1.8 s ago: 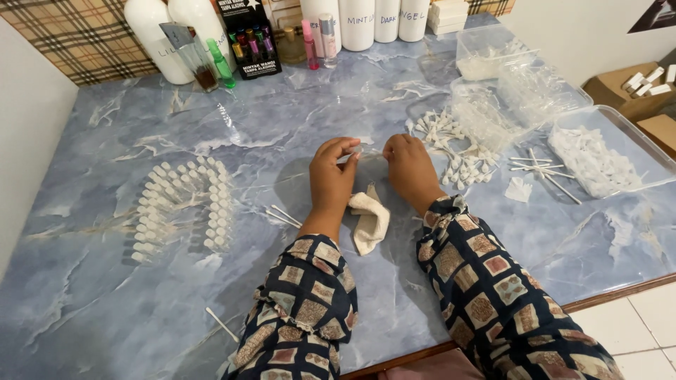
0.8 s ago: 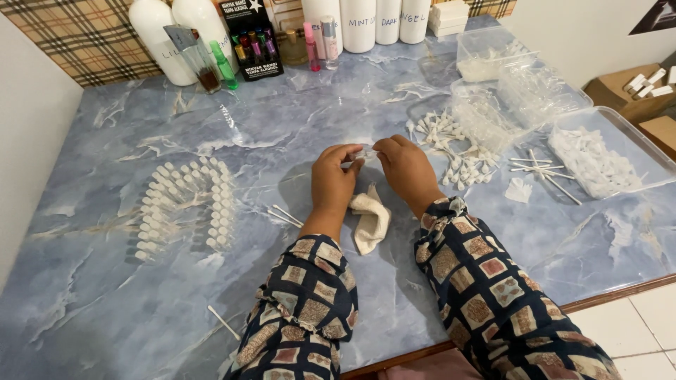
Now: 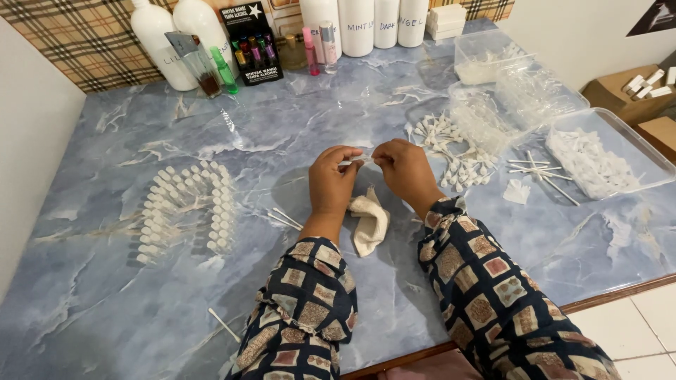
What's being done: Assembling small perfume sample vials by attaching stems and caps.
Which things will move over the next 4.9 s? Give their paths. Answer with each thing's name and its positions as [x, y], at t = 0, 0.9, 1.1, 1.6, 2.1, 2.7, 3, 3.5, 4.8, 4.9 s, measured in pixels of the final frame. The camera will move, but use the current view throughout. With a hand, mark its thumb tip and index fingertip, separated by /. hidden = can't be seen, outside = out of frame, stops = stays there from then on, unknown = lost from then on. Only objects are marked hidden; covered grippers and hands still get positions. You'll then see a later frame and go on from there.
small clear vial: [356, 160] [356, 161] [356, 161] [356, 161] [353, 162] [364, 152] [364, 152] [372, 156] [363, 166] [364, 167]
white cotton swab: [363, 159] [365, 161] [364, 160] [365, 159] [372, 160] [376, 183] stops
left hand: [360, 160]/[360, 152] [362, 162]/[362, 155] [362, 163]/[361, 154] [363, 163]/[361, 154] [358, 166]/[356, 154] [361, 158]/[356, 146] [364, 157]/[360, 148] [371, 158]/[371, 150] [359, 178]/[361, 161] [359, 178]/[360, 160]
right hand: [378, 158]/[376, 156] [382, 159]/[381, 160] [381, 156]/[379, 156] [383, 156]/[382, 155] [383, 162]/[381, 160] [375, 161]/[370, 148] [369, 156]/[367, 145] [376, 152]/[375, 149] [370, 174]/[372, 163] [372, 175]/[372, 164]

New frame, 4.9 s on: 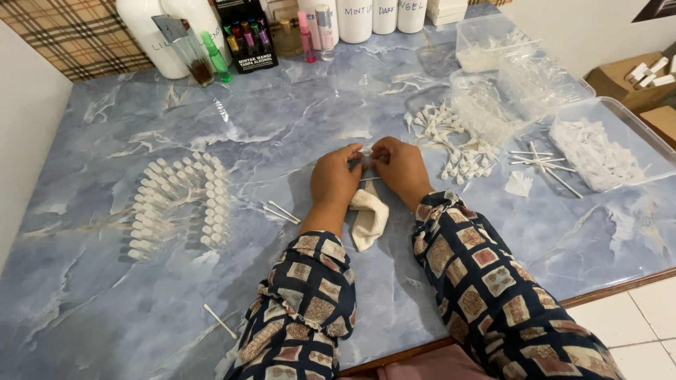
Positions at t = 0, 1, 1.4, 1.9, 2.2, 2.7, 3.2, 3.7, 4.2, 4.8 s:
white cotton swab: [370, 178] [370, 178] [370, 178] [370, 178] [370, 178] [370, 178] [388, 168] [378, 157] [377, 144] [376, 142]
white spray cap with stem: hidden hidden [445, 129] [441, 131] [430, 130] [384, 140] [362, 141] stops
left hand: [361, 168]/[362, 149] [434, 141]/[445, 125] [443, 123]/[442, 127] [435, 134]/[438, 130] [425, 135]/[427, 125] [383, 148]/[383, 137] [363, 144]/[361, 136] stops
right hand: [375, 165]/[375, 153] [450, 136]/[448, 127] [452, 131]/[448, 129] [450, 133]/[444, 131] [443, 128]/[437, 131] [388, 141]/[384, 131] [390, 161]/[387, 158] [391, 158]/[394, 157] [386, 141]/[393, 145] [386, 143]/[387, 144]

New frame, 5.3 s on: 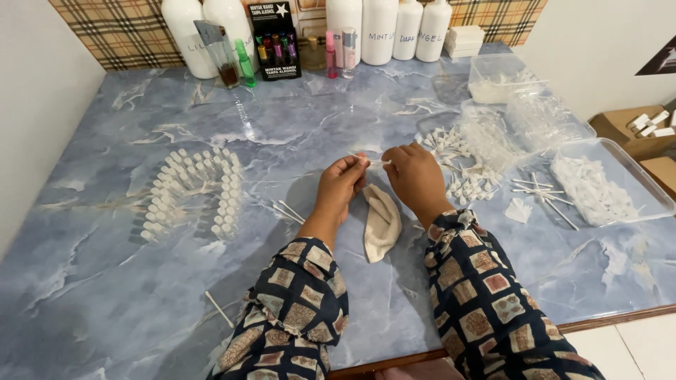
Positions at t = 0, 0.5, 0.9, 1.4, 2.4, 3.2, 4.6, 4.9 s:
cream wiping cloth: [381, 224] [381, 224] [381, 224] [381, 224] [381, 224] [381, 224] [383, 203] [383, 203]
white spray cap with stem: [362, 159] [365, 162] [364, 162] [366, 163] [368, 164] [369, 164] [381, 163] [382, 163]
left hand: [365, 160]/[365, 161] [367, 163]/[367, 157] [366, 163]/[366, 160] [367, 164]/[367, 159] [371, 165]/[370, 164] [371, 166]/[370, 160] [383, 175]/[381, 169] [383, 176]/[380, 168]
right hand: [388, 165]/[386, 160] [387, 170]/[387, 166] [387, 171]/[387, 168] [389, 172]/[388, 169] [394, 169]/[394, 170] [403, 179]/[404, 175] [379, 161]/[380, 160] [381, 161]/[383, 160]

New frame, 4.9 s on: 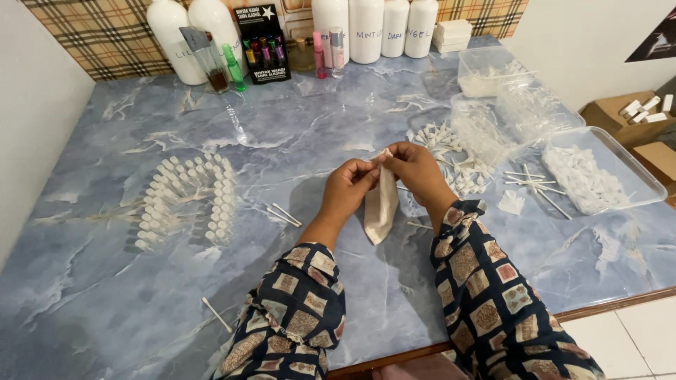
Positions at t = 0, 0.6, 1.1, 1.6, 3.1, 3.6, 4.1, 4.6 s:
cream wiping cloth: [380, 201] [382, 201] [381, 199] [379, 200] [381, 202] [384, 214] stops
white spray cap with stem: [378, 160] [378, 161] [373, 156] [374, 156] [365, 160] [370, 161] [398, 149] [388, 158]
left hand: [379, 173]/[376, 166] [379, 173]/[377, 164] [370, 162]/[368, 157] [368, 161]/[368, 158] [362, 159]/[361, 160] [367, 164]/[367, 159] [377, 181]/[358, 145] [379, 177]/[376, 168]
right hand: [377, 159]/[379, 157] [377, 162]/[378, 160] [371, 161]/[370, 153] [372, 161]/[374, 152] [373, 176]/[374, 169] [374, 162]/[375, 158] [394, 154]/[398, 144] [389, 161]/[392, 155]

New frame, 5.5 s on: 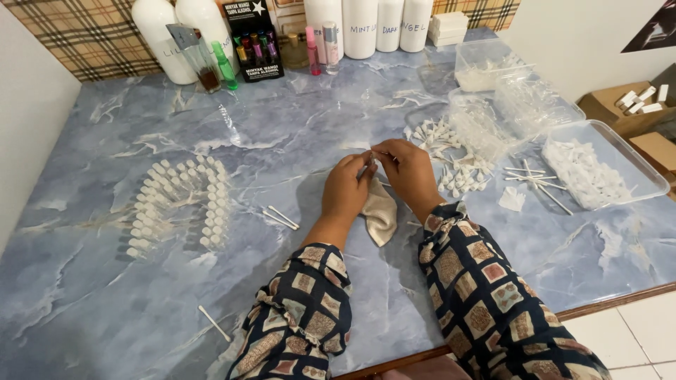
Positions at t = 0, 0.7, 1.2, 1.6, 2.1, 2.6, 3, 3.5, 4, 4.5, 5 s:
small clear vial: [372, 158] [374, 157] [369, 149] [354, 144] [368, 147] [369, 148] [357, 147] [366, 146] [369, 149] [372, 152] [360, 144]
white spray cap with stem: [373, 151] [374, 145] [373, 138] [368, 141] [369, 134] [370, 136] [369, 144] [378, 142] [370, 135] [372, 140] [368, 135]
left hand: [374, 166]/[374, 156] [371, 155]/[377, 148] [371, 158]/[364, 142] [355, 149]/[345, 135] [365, 150]/[366, 142] [364, 154]/[362, 145] [357, 150]/[353, 138] [363, 152]/[358, 140] [364, 156]/[364, 139] [368, 155]/[367, 143] [359, 151]/[351, 138]
right hand: [378, 154]/[374, 149] [370, 168]/[371, 137] [372, 162]/[380, 133] [374, 159]/[377, 142] [369, 159]/[368, 128] [371, 163]/[371, 126] [377, 149]/[377, 132] [380, 144]/[387, 128] [373, 148]/[376, 132] [370, 159]/[371, 131] [367, 155]/[377, 129]

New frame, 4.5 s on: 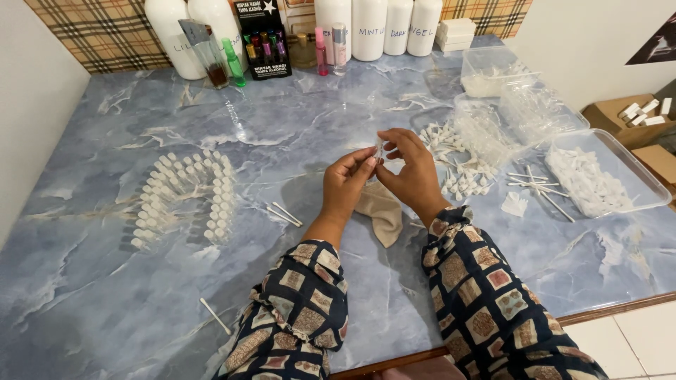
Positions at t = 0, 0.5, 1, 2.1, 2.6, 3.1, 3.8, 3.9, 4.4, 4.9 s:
small clear vial: [379, 154] [368, 147] [381, 150] [374, 152] [378, 153] [345, 154] [216, 259] [218, 258] [214, 254] [214, 252]
white spray cap with stem: [380, 142] [376, 137] [388, 141] [388, 148] [381, 145] [348, 143] [215, 251] [218, 250] [214, 247] [213, 244]
left hand: [376, 157]/[375, 145] [367, 153]/[359, 140] [379, 160]/[371, 144] [374, 159]/[367, 143] [380, 160]/[375, 146] [344, 166]/[342, 142] [211, 270]/[209, 252] [210, 270]/[207, 254] [211, 263]/[200, 256] [210, 263]/[199, 248]
right hand: [378, 162]/[379, 133] [375, 157]/[385, 132] [388, 148]/[395, 137] [387, 155]/[391, 141] [384, 154]/[389, 141] [352, 152]/[355, 145] [222, 258]/[224, 247] stops

